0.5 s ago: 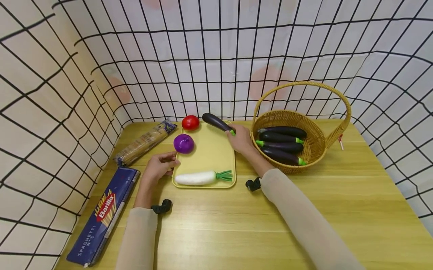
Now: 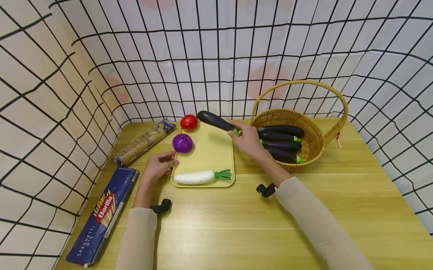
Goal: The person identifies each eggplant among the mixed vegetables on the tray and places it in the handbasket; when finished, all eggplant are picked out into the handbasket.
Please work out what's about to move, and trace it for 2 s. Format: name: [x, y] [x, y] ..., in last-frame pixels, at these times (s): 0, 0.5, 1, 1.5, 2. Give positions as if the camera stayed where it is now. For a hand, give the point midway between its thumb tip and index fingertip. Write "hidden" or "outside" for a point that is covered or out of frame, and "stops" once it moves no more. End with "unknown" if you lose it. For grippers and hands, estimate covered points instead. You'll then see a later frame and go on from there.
dark purple eggplant: [218, 122] [235, 127] [264, 133] [280, 140] [278, 143]
right hand: [231, 126] [251, 131] [279, 136] [295, 142] [291, 145]

